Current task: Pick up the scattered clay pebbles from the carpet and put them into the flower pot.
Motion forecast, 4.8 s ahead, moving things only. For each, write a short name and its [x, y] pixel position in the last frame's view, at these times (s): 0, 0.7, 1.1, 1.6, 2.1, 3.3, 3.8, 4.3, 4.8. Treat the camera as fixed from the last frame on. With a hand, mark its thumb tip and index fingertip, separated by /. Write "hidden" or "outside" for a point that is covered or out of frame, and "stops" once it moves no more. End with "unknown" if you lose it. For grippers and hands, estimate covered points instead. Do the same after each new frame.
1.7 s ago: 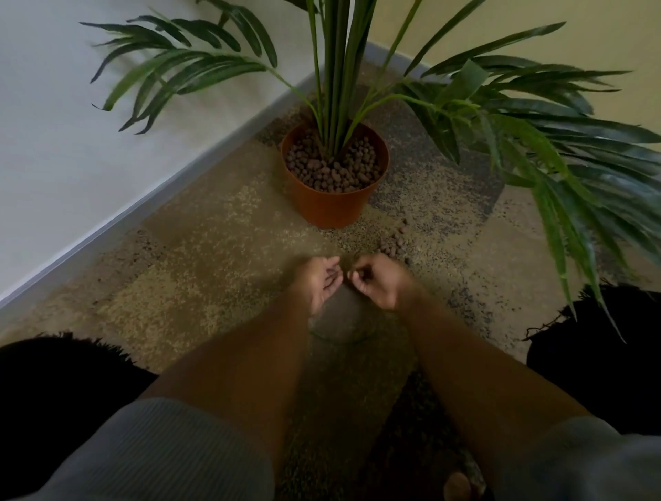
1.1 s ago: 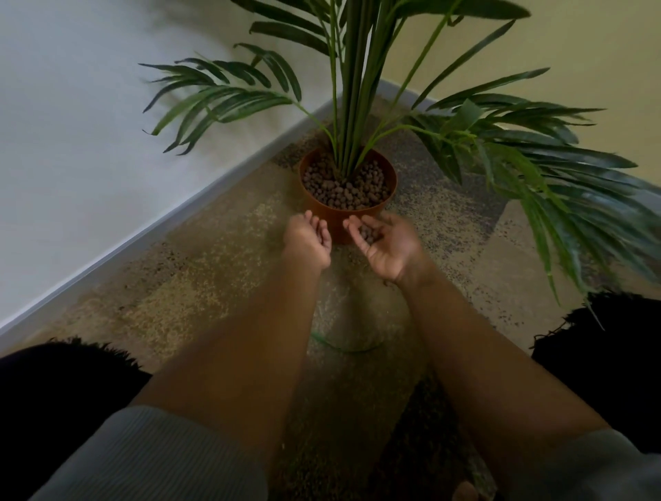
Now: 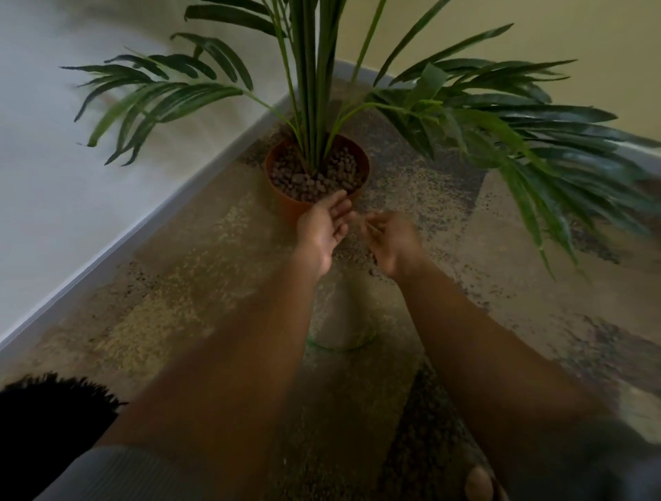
handful of brown clay pebbles: [358, 251] [387, 244] [391, 246] [379, 256] hidden [313, 284] [287, 194] hidden hidden
left hand: [335, 199]/[347, 194] [382, 286]/[371, 231] [385, 284]/[380, 234] [365, 275]/[362, 258] [352, 276]/[353, 276] [284, 235]/[299, 227] [272, 159]/[302, 150] [289, 215]/[301, 203] [342, 283]/[335, 262]
right hand: [374, 221]/[365, 215] [387, 263]/[395, 255] [383, 268]/[391, 249] [374, 262]/[367, 259] [367, 283]/[368, 286] [342, 232]/[329, 232] [353, 157]/[327, 150] [353, 209]/[341, 207] [356, 260]/[351, 266]

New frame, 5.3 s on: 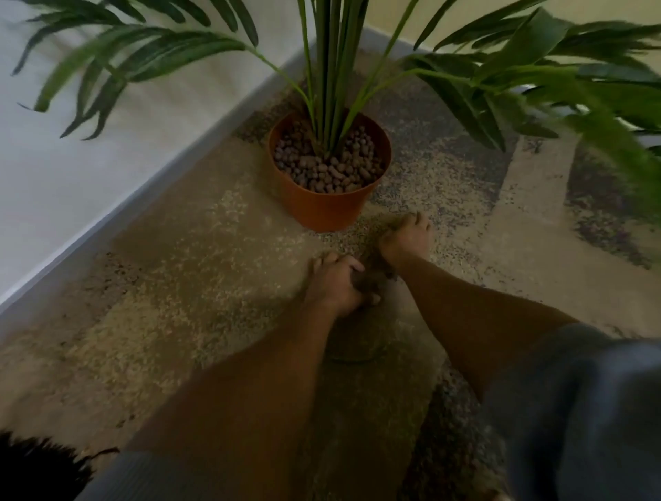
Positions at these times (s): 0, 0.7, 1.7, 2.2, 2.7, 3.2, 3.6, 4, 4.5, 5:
handful of brown clay pebbles: hidden hidden [399, 251] [397, 226] [356, 160] hidden hidden hidden hidden hidden
left hand: [383, 298]/[364, 271] [381, 314]/[373, 301] [341, 280]/[347, 279] [303, 228]/[320, 215] [294, 151]/[302, 153] [351, 250]/[353, 245] [380, 294]/[374, 273] [383, 302]/[381, 277] [373, 292]/[376, 286] [366, 299]/[367, 291]
right hand: [389, 232]/[411, 216] [403, 228]/[408, 222] [394, 251]/[399, 235] [409, 217]/[396, 208] [381, 153]/[371, 155] [397, 225]/[392, 218] [393, 266]/[389, 270] [398, 262]/[394, 261] [386, 243]/[381, 237] [389, 249]/[387, 245]

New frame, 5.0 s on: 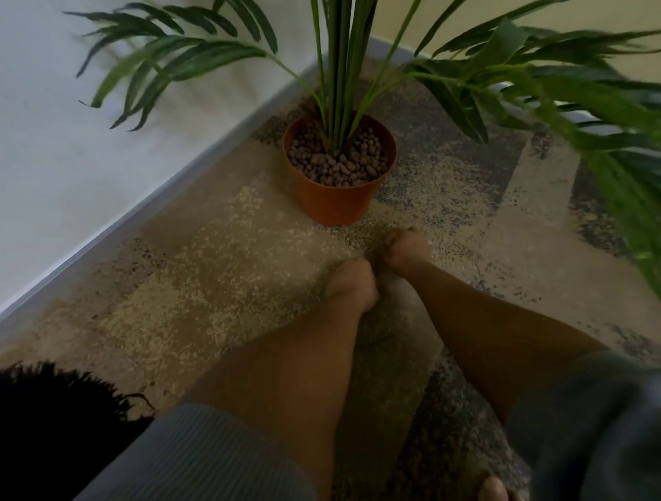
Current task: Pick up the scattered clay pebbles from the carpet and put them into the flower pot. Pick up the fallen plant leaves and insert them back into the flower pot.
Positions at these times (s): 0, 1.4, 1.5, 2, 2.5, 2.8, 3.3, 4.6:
loose green leaf: [346, 350] [346, 350] [346, 350] [346, 350] [346, 350] [346, 350] [348, 345] [367, 146]
left hand: [370, 288]/[371, 281] [290, 129]/[312, 135] [283, 142]/[303, 147] [328, 314]/[331, 302] [314, 316]/[317, 317] [337, 294]/[325, 289] [332, 335]/[325, 320] [360, 165]/[356, 155]
right hand: [393, 243]/[392, 240] [378, 136]/[366, 137] [380, 144]/[369, 144] [339, 305]/[336, 303] [351, 334]/[344, 329] [354, 315]/[343, 313] [357, 355]/[355, 340] [365, 152]/[361, 147]

